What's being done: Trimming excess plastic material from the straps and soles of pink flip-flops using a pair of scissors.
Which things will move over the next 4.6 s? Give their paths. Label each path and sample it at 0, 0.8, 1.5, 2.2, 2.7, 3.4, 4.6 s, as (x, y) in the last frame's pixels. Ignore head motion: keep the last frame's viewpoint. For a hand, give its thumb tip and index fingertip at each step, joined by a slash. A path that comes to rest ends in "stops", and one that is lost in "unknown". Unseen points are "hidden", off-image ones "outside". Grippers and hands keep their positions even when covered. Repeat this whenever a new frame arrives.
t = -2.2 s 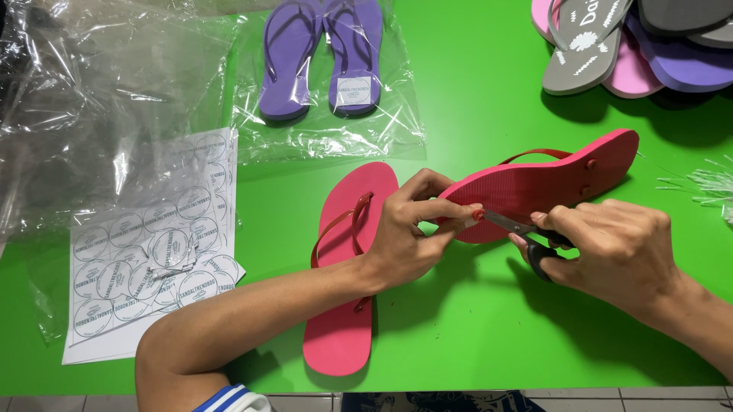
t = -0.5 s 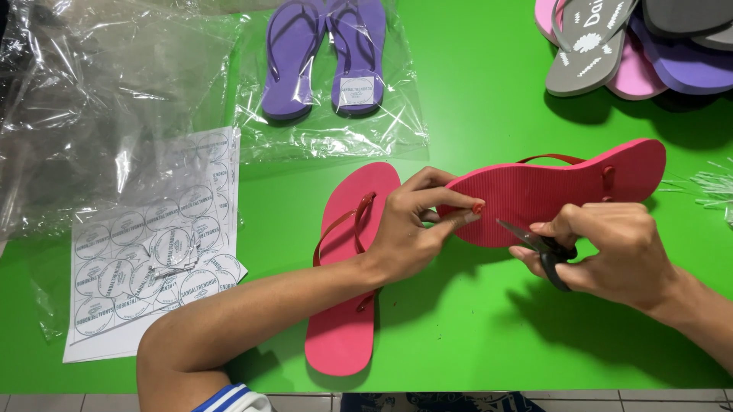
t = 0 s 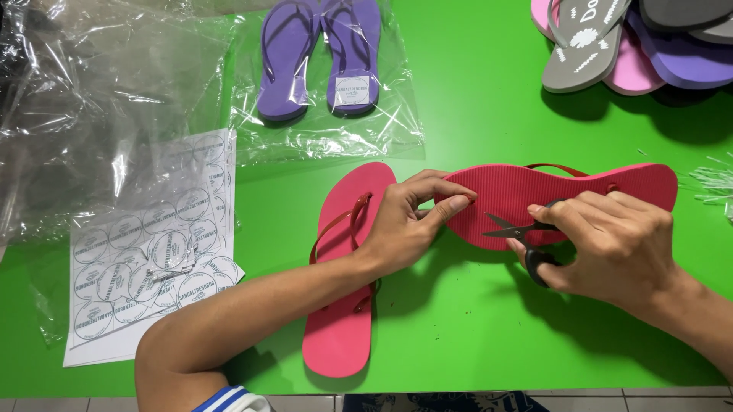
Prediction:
pink flip-flop: (552, 199) (567, 187) (564, 187) (562, 184) (565, 188) (569, 186) (576, 186)
black-handled scissors: (525, 235) (520, 245) (521, 246) (528, 242) (523, 246) stops
left hand: (466, 200)/(474, 194) (472, 216)/(471, 208) (474, 219)/(473, 211) (474, 216)/(472, 206) (475, 218)/(471, 211) (474, 219)/(470, 210) (473, 224)/(472, 216)
right hand: (521, 234)/(540, 216) (508, 246)/(543, 241) (512, 247)/(542, 245) (511, 256)/(545, 237) (509, 252)/(546, 246) (510, 250)/(551, 249) (507, 259)/(557, 255)

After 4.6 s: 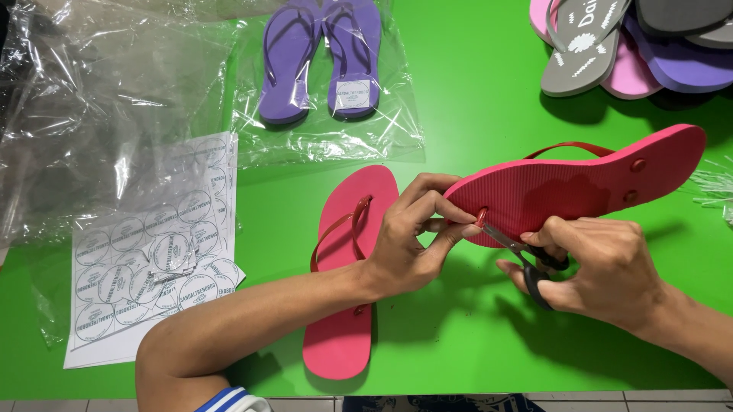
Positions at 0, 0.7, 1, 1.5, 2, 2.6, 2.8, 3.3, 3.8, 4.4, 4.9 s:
pink flip-flop: (573, 189) (572, 188) (568, 182) (579, 182) (586, 187) (562, 192) (565, 192) (565, 202) (557, 200) (555, 200) (546, 209)
black-handled scissors: (523, 252) (525, 251) (522, 250) (522, 248) (522, 251) (522, 240) (520, 245) (524, 250) (525, 245) (528, 235) (535, 226)
left hand: (471, 226)/(470, 218) (469, 225)/(468, 219) (464, 219)/(465, 214) (459, 221)/(466, 220) (458, 224)/(468, 220) (475, 227)/(466, 209) (472, 225)/(463, 218) (477, 235)/(466, 224) (475, 224)/(470, 209) (464, 205)/(472, 193) (458, 201)/(462, 189)
right hand: (505, 261)/(554, 257) (510, 257)/(550, 257) (507, 272)/(543, 256) (510, 260)/(552, 250) (508, 260)/(545, 250) (513, 246)/(546, 240) (514, 245)/(542, 243) (511, 250)/(545, 253) (511, 251)/(543, 238) (505, 258)/(547, 219) (529, 264)/(539, 186)

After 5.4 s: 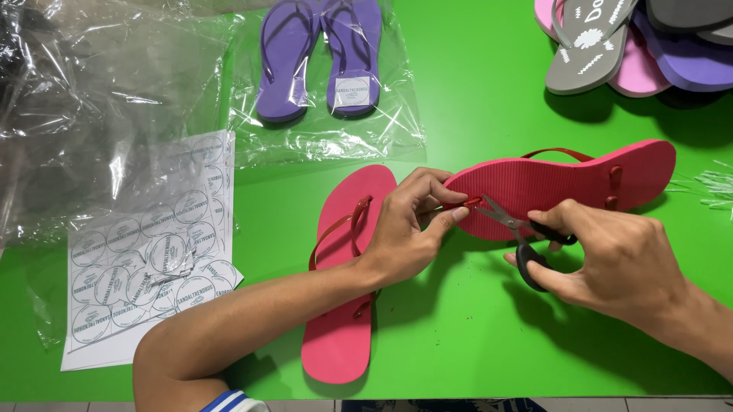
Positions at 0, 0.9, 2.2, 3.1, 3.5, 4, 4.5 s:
pink flip-flop: (558, 190) (572, 156) (584, 143) (589, 146) (587, 145) (599, 157) (597, 177)
left hand: (464, 211)/(460, 207) (462, 225)/(465, 217) (456, 226)/(466, 220) (455, 229)/(464, 224) (449, 225)/(464, 217) (454, 221)/(460, 220) (462, 220)/(466, 211)
right hand: (519, 257)/(544, 216) (516, 260)/(537, 243) (508, 260)/(539, 238) (525, 254)/(538, 239) (528, 250)/(534, 233) (531, 248)/(536, 221) (539, 237)/(543, 215)

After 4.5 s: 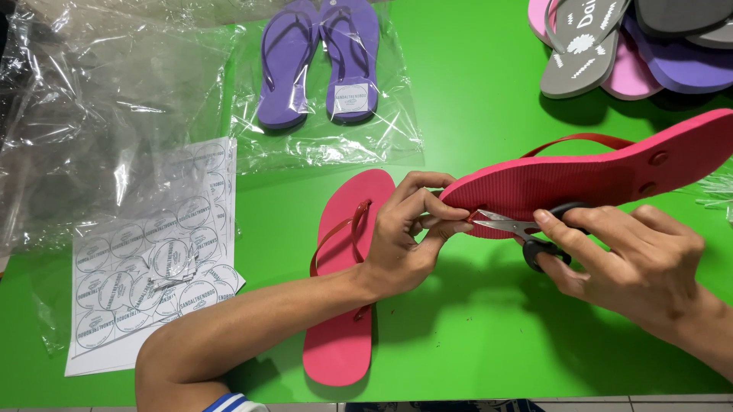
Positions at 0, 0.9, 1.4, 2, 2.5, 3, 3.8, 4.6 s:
pink flip-flop: (590, 179) (585, 172) (576, 175) (576, 176) (587, 187) (594, 191) (591, 203) (569, 218)
black-handled scissors: (526, 231) (520, 242) (521, 240) (521, 243) (521, 249) (531, 243) (553, 224) (543, 221)
left hand: (460, 222)/(463, 214) (456, 223)/(464, 216) (460, 222)/(468, 211) (460, 220)/(466, 212) (450, 218)/(462, 212) (448, 219)/(463, 214) (459, 222)/(475, 217) (465, 219)/(475, 204)
right hand: (536, 238)/(539, 217) (528, 257)/(535, 224) (524, 258)/(531, 224) (526, 258)/(531, 229) (514, 280)/(543, 249) (528, 262)/(546, 238) (601, 217)/(566, 216) (569, 232)/(549, 211)

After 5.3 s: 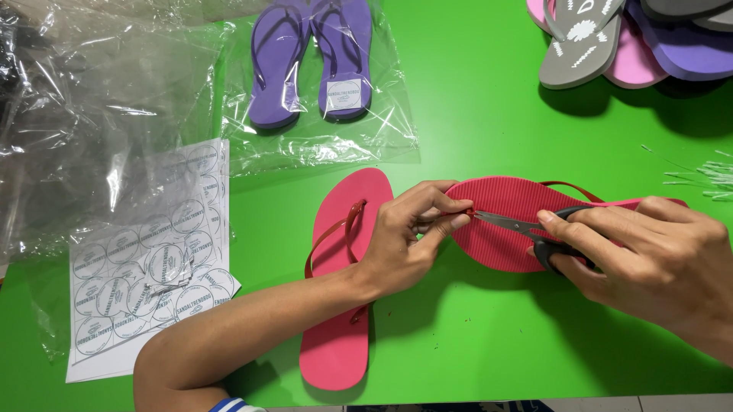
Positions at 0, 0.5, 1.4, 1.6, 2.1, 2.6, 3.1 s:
pink flip-flop: (561, 222) (562, 222) (567, 215) (570, 216) (571, 218) (569, 216) (558, 192)
black-handled scissors: (533, 231) (529, 232) (524, 242) (521, 240) (516, 248) (513, 249) (620, 173)
left hand: (463, 219)/(464, 210) (464, 218)/(464, 213) (461, 214)/(461, 207) (464, 217)/(461, 212) (467, 221)/(461, 217) (467, 221)/(460, 216) (442, 189)/(441, 178)
right hand: (550, 238)/(544, 221) (547, 239)/(539, 221) (529, 260)/(540, 230) (532, 255)/(539, 233) (524, 272)/(528, 234) (518, 274)/(521, 236) (596, 218)/(655, 150)

